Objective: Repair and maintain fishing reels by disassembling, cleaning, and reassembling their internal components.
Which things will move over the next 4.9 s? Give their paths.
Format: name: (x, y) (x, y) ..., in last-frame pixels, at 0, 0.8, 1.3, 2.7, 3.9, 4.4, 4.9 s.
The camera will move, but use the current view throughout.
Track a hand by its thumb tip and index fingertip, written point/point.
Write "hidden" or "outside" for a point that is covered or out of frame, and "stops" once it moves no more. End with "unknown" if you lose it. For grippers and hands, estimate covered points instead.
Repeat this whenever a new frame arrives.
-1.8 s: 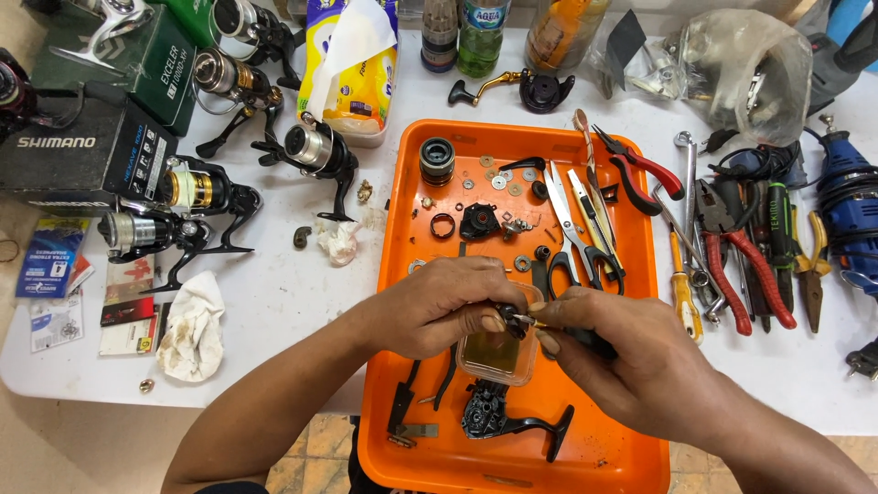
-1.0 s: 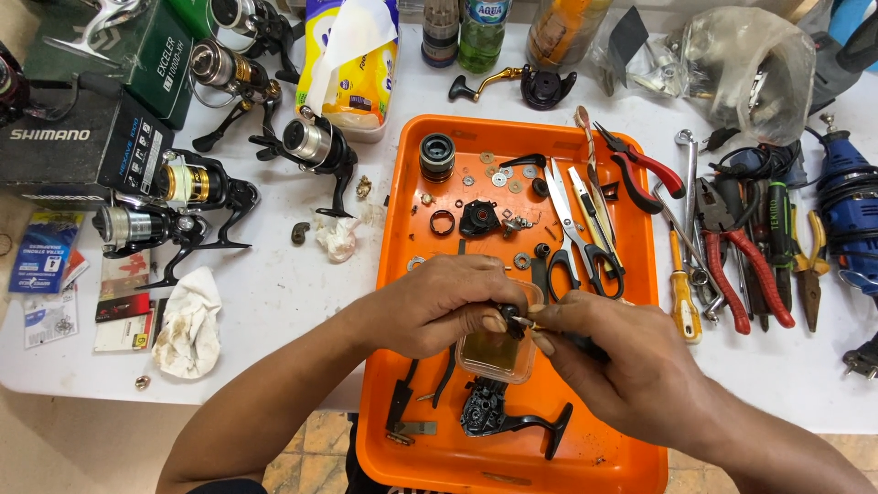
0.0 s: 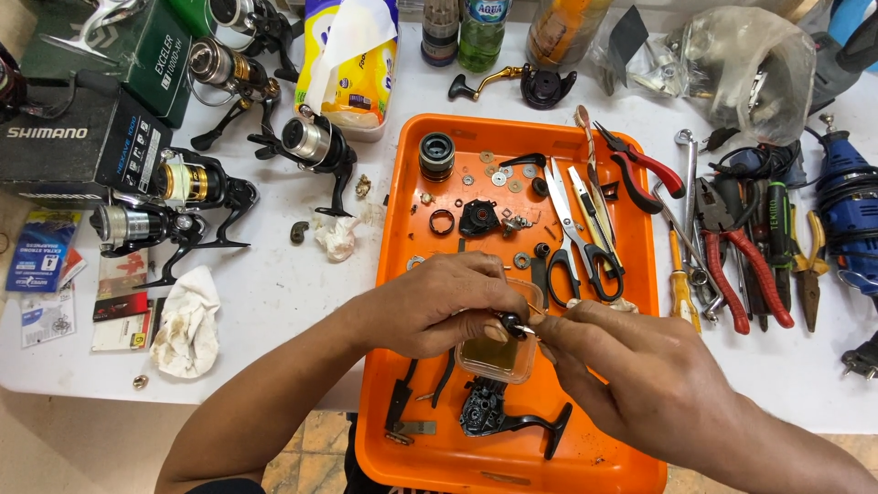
short black screwdriver with orange collar: hidden hidden (603, 306) (600, 335) (606, 330) (607, 325) (612, 284)
black bail arm with gold wire: (513, 324) (512, 324) (514, 315) (537, 321) (540, 316) (538, 314) (513, 281)
left hand: (502, 321)/(524, 319) (502, 319)/(522, 320) (498, 314)/(531, 314) (523, 325)/(536, 309) (532, 322)/(537, 306) (530, 323)/(534, 306) (516, 297)/(519, 278)
right hand: (554, 349)/(547, 323) (562, 343)/(544, 323) (566, 312)/(577, 278) (551, 317)/(552, 305) (562, 317)/(555, 304) (558, 307)/(553, 299) (567, 296)/(577, 260)

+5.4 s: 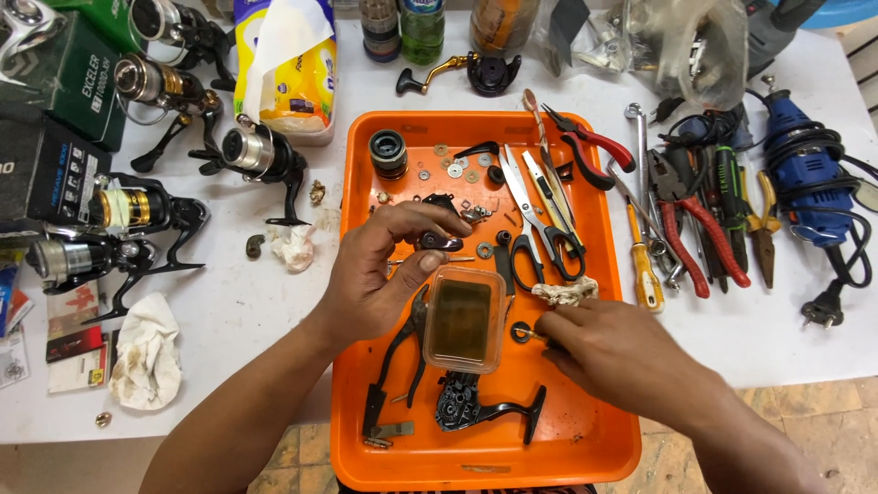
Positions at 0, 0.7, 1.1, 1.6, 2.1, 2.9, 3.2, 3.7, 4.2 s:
black bail arm with gold wire: (439, 242) (435, 233) (433, 231) (436, 228) (435, 222) (439, 225) (440, 225) (437, 230) (437, 238)
large red-handled pliers: (685, 220) (685, 220) (685, 220) (685, 220) (674, 225) (659, 221) stops
green and black screwdriver: (730, 189) (730, 189) (730, 189) (730, 189) (730, 189) (757, 161) (731, 189) stops
left hand: (437, 252)/(441, 237) (431, 245)/(439, 226) (430, 240)/(435, 224) (430, 234)/(435, 223) (428, 228)/(433, 217) (433, 231)/(438, 219) (435, 233)/(440, 221) (438, 237)/(445, 224) (440, 243)/(447, 229)
right hand: (546, 351)/(551, 335) (544, 346)/(542, 314) (592, 280)/(601, 268) (732, 195)/(736, 197) (702, 213)/(687, 210) (740, 209)/(734, 199) (720, 179)/(715, 174) (706, 174)/(719, 181) (714, 160)/(726, 166)

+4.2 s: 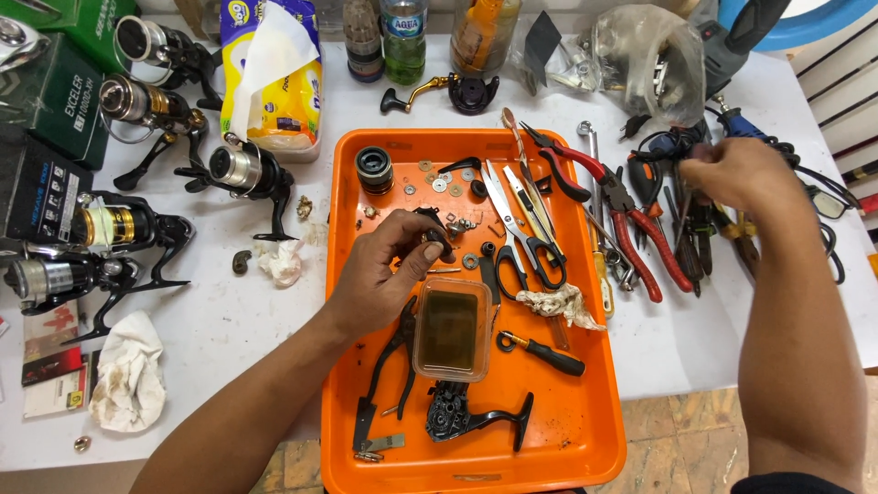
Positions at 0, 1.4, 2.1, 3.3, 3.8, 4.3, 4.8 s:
black bail arm with gold wire: (434, 243) (455, 281) (458, 285) (453, 287) (457, 290) (455, 288) (462, 292)
long thin screwdriver with dark handle: (690, 189) (555, 303) (558, 309) (520, 309) (517, 308) (511, 307) (517, 312)
left hand: (437, 248)/(442, 234) (453, 288)/(472, 267) (453, 287)/(471, 269) (452, 290)/(466, 268) (450, 292)/(468, 274) (446, 294)/(464, 275) (465, 301)/(474, 281)
right hand: (684, 169)/(695, 174) (577, 316)/(554, 295) (580, 321)/(555, 298) (567, 343)/(531, 306) (561, 346)/(530, 297) (595, 319)/(524, 298) (584, 335)/(528, 301)

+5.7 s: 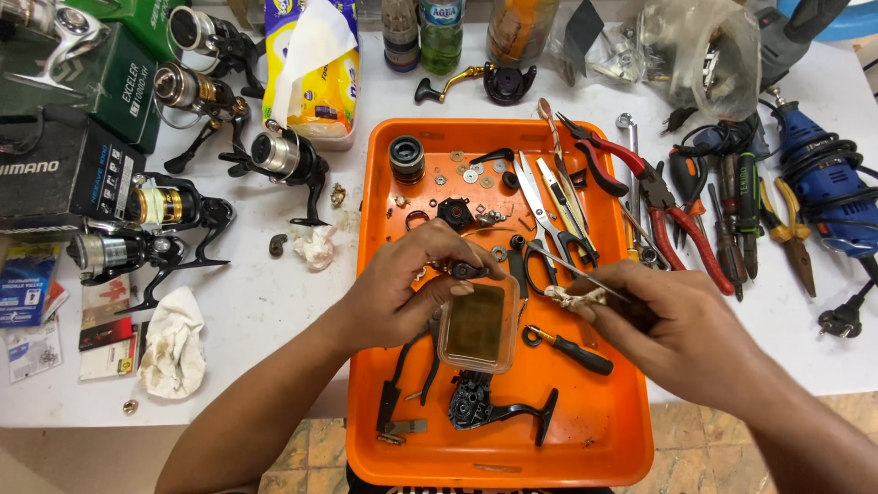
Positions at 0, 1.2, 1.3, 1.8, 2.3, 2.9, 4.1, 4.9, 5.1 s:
black bail arm with gold wire: (462, 269) (532, 222) (564, 190) (603, 178) (627, 170) (585, 190) (555, 240) (533, 280) (530, 285)
long thin screwdriver with dark handle: (604, 288) (598, 222) (617, 189) (649, 176) (673, 174) (634, 187) (601, 225) (552, 293) (541, 302)
black pliers: (418, 343) (418, 343) (418, 343) (418, 343) (418, 343) (442, 325) hidden hidden hidden
left hand: (462, 277)/(475, 261) (472, 256)/(461, 215) (455, 231)/(445, 237) (462, 263)/(469, 244) (423, 362)/(414, 325) (427, 353)/(403, 360) (453, 297)/(498, 306) (443, 335)/(487, 349) (445, 343)/(462, 364)
right hand: (589, 313)/(570, 289) (541, 227)/(536, 215) (569, 196)/(568, 185) (609, 195)/(622, 201) (628, 191)/(636, 194) (590, 210)/(597, 193) (564, 249)/(566, 236) (560, 264)/(540, 261) (546, 274)/(530, 272)

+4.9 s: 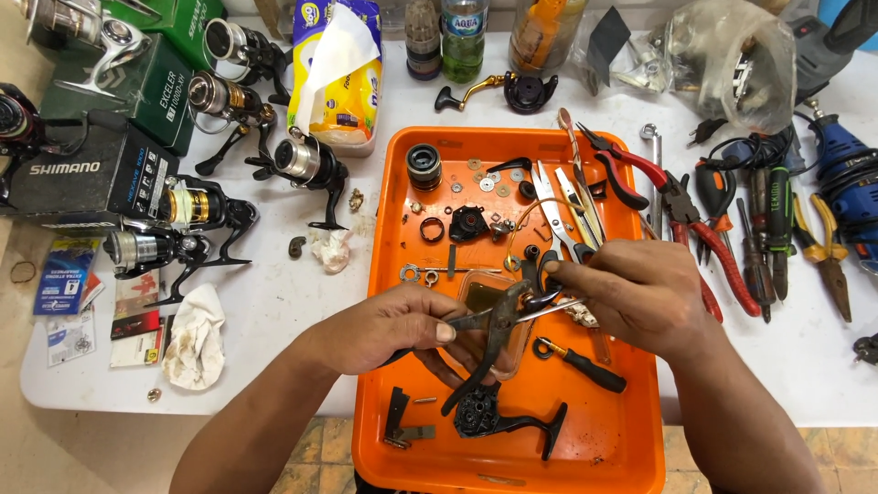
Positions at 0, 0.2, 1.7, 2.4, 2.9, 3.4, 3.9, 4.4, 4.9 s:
black bail arm with gold wire: (543, 291) (540, 295) (536, 286) (551, 284) (555, 280) (547, 278) (538, 297) (535, 300) (528, 270)
long thin screwdriver with dark handle: (562, 305) (551, 313) (567, 320) (581, 317) (586, 309) (603, 279) (593, 265) (590, 258) (584, 244)
black pliers: (497, 322) (496, 331) (508, 325) (533, 323) (541, 319) (530, 320) (520, 332) (515, 334) (499, 310)
left hand: (449, 342)/(494, 357) (451, 349)/(469, 371) (509, 339)/(511, 359) (527, 299)/(529, 351) (527, 288)/(534, 359) (514, 288)/(534, 356) (511, 294)/(541, 365) (512, 300)/(544, 357) (486, 278)/(510, 339)
right hand: (571, 276)/(551, 272) (557, 285)/(540, 283) (578, 273)/(545, 280) (593, 274)/(558, 269) (594, 266)/(555, 259) (570, 284)/(548, 254) (550, 283)/(537, 276) (550, 286)/(540, 282) (554, 276)/(537, 252)

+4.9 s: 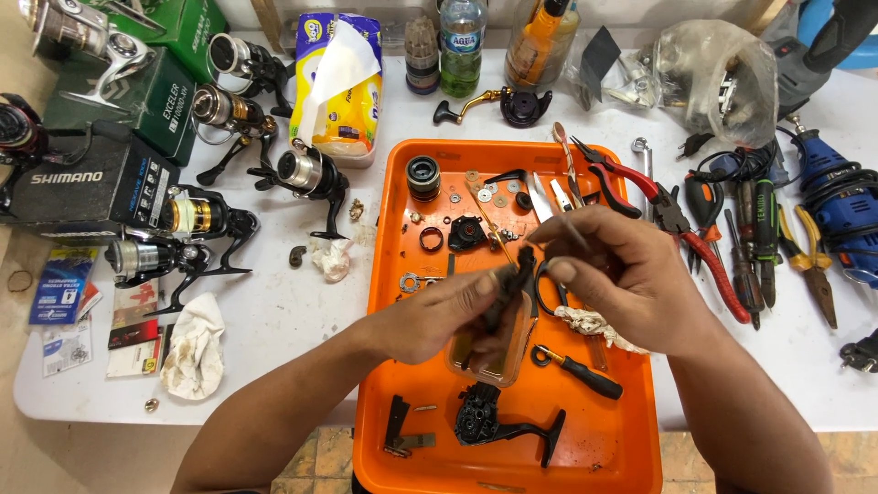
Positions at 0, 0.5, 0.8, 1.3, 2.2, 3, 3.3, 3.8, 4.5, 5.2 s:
black bail arm with gold wire: (527, 265) (460, 213) (463, 217) (460, 225) (452, 241) (446, 237) (446, 238) (443, 236) stops
long thin screwdriver with dark handle: (579, 240) (539, 296) (535, 296) (535, 300) (522, 299) (486, 274) (483, 273) (482, 274) stops
black pliers: (502, 296) (456, 258) (456, 261) (454, 261) (454, 265) hidden hidden hidden hidden hidden
left hand: (487, 273)/(510, 331) (444, 229)/(479, 264) (442, 238)/(484, 270) (446, 246)/(473, 271) (449, 243)/(447, 278) (446, 239)/(451, 273) (445, 239)/(457, 265) (443, 241)/(456, 269) (434, 245)/(449, 268) (434, 245)/(449, 269)
right hand: (552, 270)/(536, 248) (556, 317)/(527, 277) (551, 314)/(524, 276) (556, 316)/(518, 292) (544, 326)/(504, 274) (551, 327)/(500, 270) (569, 328)/(499, 278) (555, 333)/(499, 280) (554, 339)/(494, 278) (569, 312)/(495, 279)

